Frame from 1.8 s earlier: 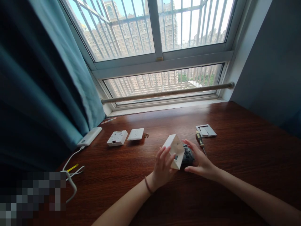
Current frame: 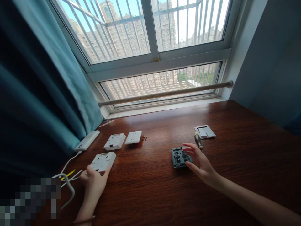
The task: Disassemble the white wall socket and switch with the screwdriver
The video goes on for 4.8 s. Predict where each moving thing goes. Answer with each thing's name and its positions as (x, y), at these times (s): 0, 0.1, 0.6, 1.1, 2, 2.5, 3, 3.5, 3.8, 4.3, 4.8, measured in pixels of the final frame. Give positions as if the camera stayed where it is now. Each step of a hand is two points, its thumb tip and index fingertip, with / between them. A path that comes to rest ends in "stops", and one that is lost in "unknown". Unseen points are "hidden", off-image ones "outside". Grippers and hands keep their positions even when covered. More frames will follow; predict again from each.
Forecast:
white switch rocker: (203, 131) (203, 131) (203, 131) (202, 131) (200, 128) (177, 154) stops
white switch rocker: (208, 131) (208, 131) (208, 131) (208, 131) (208, 131) (208, 131) (208, 131) (207, 131) (208, 132) (208, 131) (185, 153)
left hand: (110, 166)/(89, 165) (110, 166)/(90, 165) (138, 170)/(126, 158) (184, 173)/(181, 146) (181, 171)/(177, 146) (177, 160)/(173, 144) (178, 161)/(176, 146) (178, 162)/(176, 146) unknown
right hand: (187, 162)/(186, 146) (188, 159)/(187, 144) (202, 134)/(200, 130) (203, 137)/(201, 127) (197, 132)/(198, 119) (178, 165)/(176, 142) (194, 136)/(191, 128) (207, 137)/(205, 127) (207, 137)/(205, 127) (205, 136)/(206, 124) (185, 166)/(180, 142)

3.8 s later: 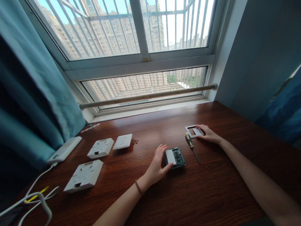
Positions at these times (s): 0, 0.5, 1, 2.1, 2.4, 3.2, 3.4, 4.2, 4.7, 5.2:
dark grey switch mechanism: (175, 158) (175, 158) (174, 158) (170, 159) (170, 159) (171, 163) (173, 167) (172, 160) (173, 163) (172, 167)
white switch rocker: (170, 157) (171, 157) (170, 158) (166, 158) (166, 159) (167, 163) (169, 166) (168, 160) (169, 163) (167, 167)
white switch rocker: (198, 132) (198, 131) (178, 154) (174, 156) (174, 157) (175, 161) (177, 165) (176, 158) (177, 161) (176, 166)
right hand: (197, 136)/(195, 127) (196, 136)/(196, 125) (178, 167)/(173, 144) (174, 160)/(176, 155) (173, 162)/(176, 157) (174, 162)/(175, 155) (175, 159)/(173, 159) (175, 156)/(174, 157) (174, 161)/(175, 157) (173, 162)/(176, 161)

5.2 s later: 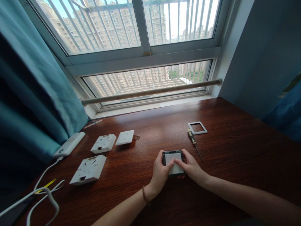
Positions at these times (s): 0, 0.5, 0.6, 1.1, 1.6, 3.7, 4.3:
dark grey switch mechanism: (174, 163) (175, 161) (175, 162) (173, 156) (175, 155) stops
white switch rocker: (169, 163) (170, 160) (171, 161) (169, 155) (171, 154) stops
white switch rocker: (178, 163) (179, 160) (180, 160) (177, 155) (179, 152) stops
white square switch frame: (198, 128) (198, 128) (198, 128) (198, 128) (198, 128) (175, 153) (175, 154)
left hand: (174, 158)/(169, 158) (178, 162)/(172, 155) (178, 162)/(171, 155) (176, 159)/(168, 148) (176, 166)/(166, 146) (174, 165)/(164, 146) (174, 165)/(167, 146)
right hand: (175, 158)/(178, 158) (177, 152)/(177, 155) (177, 153)/(177, 156) (178, 150)/(177, 148) (180, 149)/(177, 146) (180, 149)/(179, 145) (180, 152)/(179, 146)

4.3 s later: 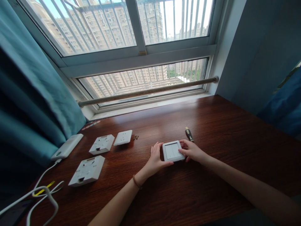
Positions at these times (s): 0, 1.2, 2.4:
dark grey switch mechanism: (173, 152) (173, 152) (117, 158)
white switch rocker: (169, 151) (170, 151) (112, 157)
white switch rocker: (176, 150) (177, 150) (120, 156)
white square switch frame: (173, 151) (173, 152) (117, 158)
left hand: (172, 163)/(165, 144) (173, 163)/(164, 141) (111, 162)/(112, 161)
right hand: (178, 150)/(177, 144) (179, 146)/(178, 145) (175, 150)/(174, 149)

